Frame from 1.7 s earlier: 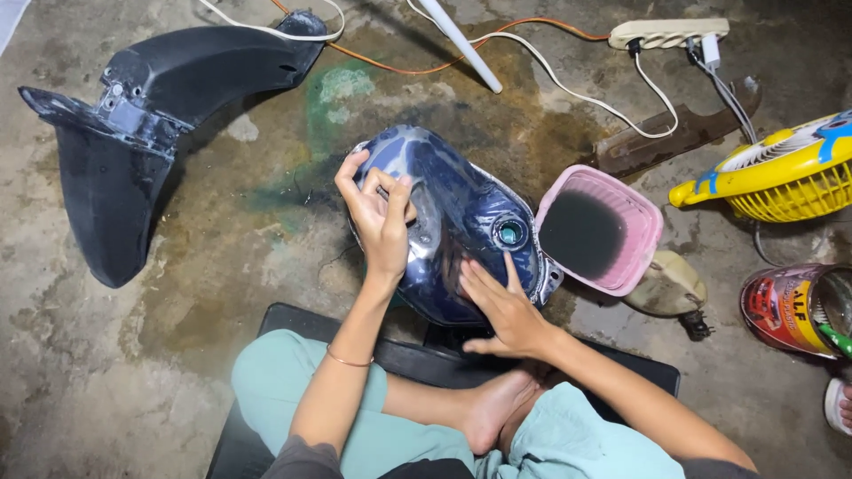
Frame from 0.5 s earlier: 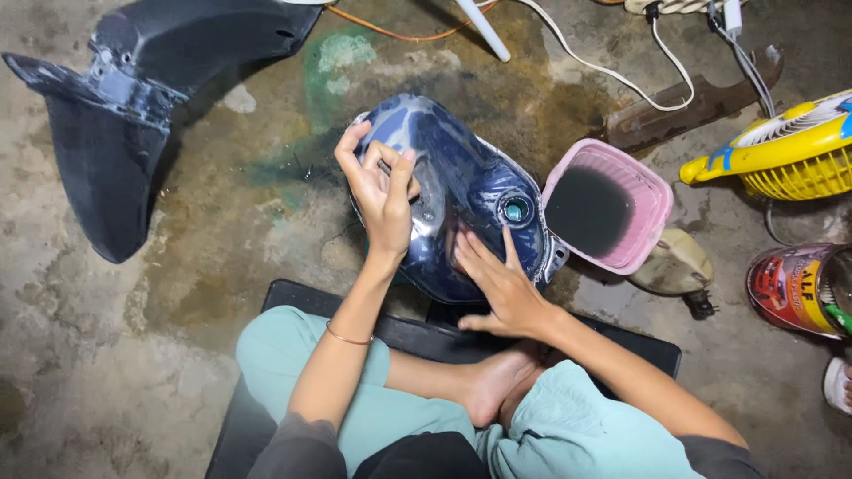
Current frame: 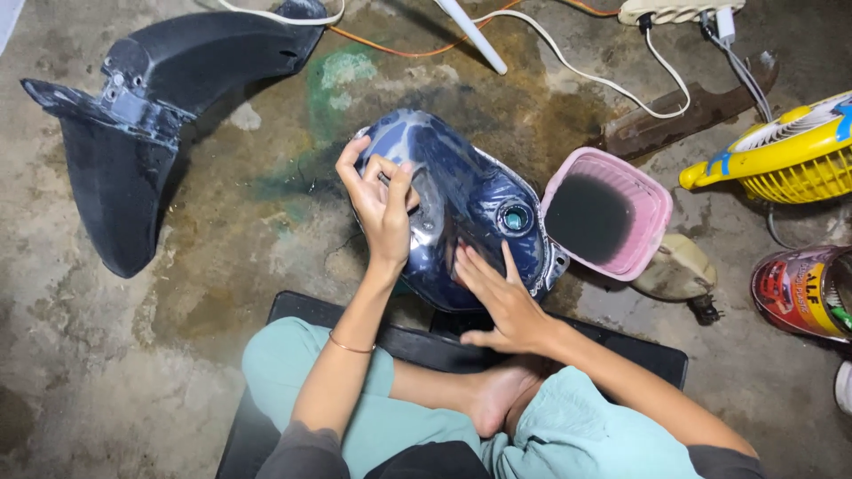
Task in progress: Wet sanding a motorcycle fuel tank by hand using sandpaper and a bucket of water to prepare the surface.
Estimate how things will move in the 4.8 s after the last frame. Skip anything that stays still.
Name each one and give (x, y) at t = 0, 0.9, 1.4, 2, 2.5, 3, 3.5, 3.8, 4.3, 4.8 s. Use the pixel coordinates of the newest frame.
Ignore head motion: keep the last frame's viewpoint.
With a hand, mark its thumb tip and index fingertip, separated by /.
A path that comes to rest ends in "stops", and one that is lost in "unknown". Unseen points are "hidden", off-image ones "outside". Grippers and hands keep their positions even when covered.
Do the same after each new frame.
small piece of sandpaper: (465, 261) (461, 261) (462, 252) (458, 240) (458, 243) (461, 257) (460, 258) (458, 234) (461, 237) (460, 249)
right hand: (454, 340)/(454, 262) (450, 338)/(451, 261) (446, 327)/(451, 252) (439, 319)/(447, 239) (442, 327)/(448, 244) (446, 342)/(450, 257) (447, 342)/(450, 259) (438, 312)/(448, 231) (441, 317)/(450, 234) (443, 329)/(450, 248)

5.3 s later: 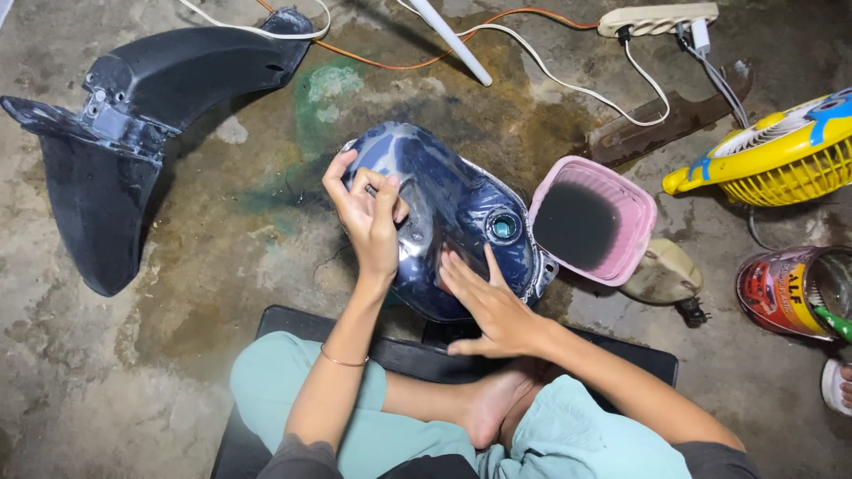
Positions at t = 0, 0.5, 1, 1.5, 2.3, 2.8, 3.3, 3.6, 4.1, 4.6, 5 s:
small piece of sandpaper: (450, 269) (455, 284) (458, 277) (451, 265) (475, 285) (445, 257) (442, 242) (458, 268) (446, 247) (470, 278) (454, 264)
right hand: (443, 353)/(439, 269) (453, 372)/(445, 286) (456, 360)/(448, 278) (447, 351)/(439, 267) (473, 357)/(464, 287) (442, 344)/(432, 260) (433, 330)/(428, 244) (455, 352)/(446, 270) (435, 335)/(431, 247) (465, 354)/(458, 279) (446, 345)/(441, 264)

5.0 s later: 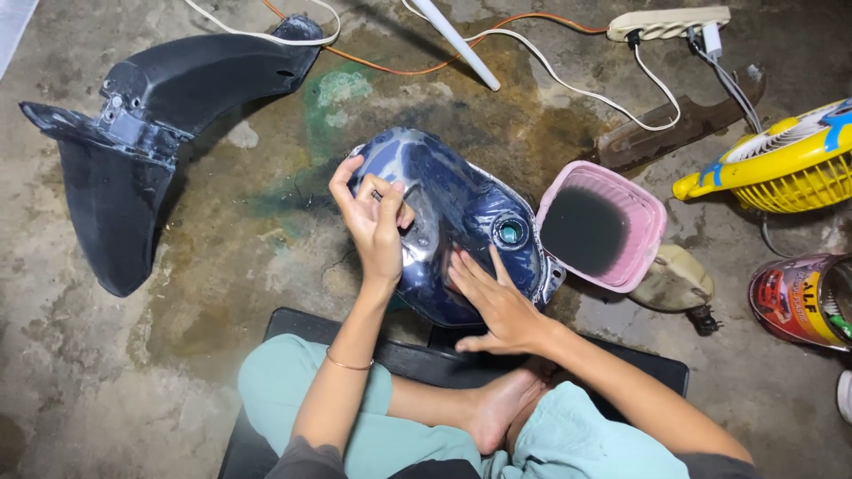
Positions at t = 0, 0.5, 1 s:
small piece of sandpaper: (459, 269) (453, 253) (476, 282)
right hand: (451, 350)/(446, 269) (442, 332)/(440, 254) (472, 355)/(467, 283)

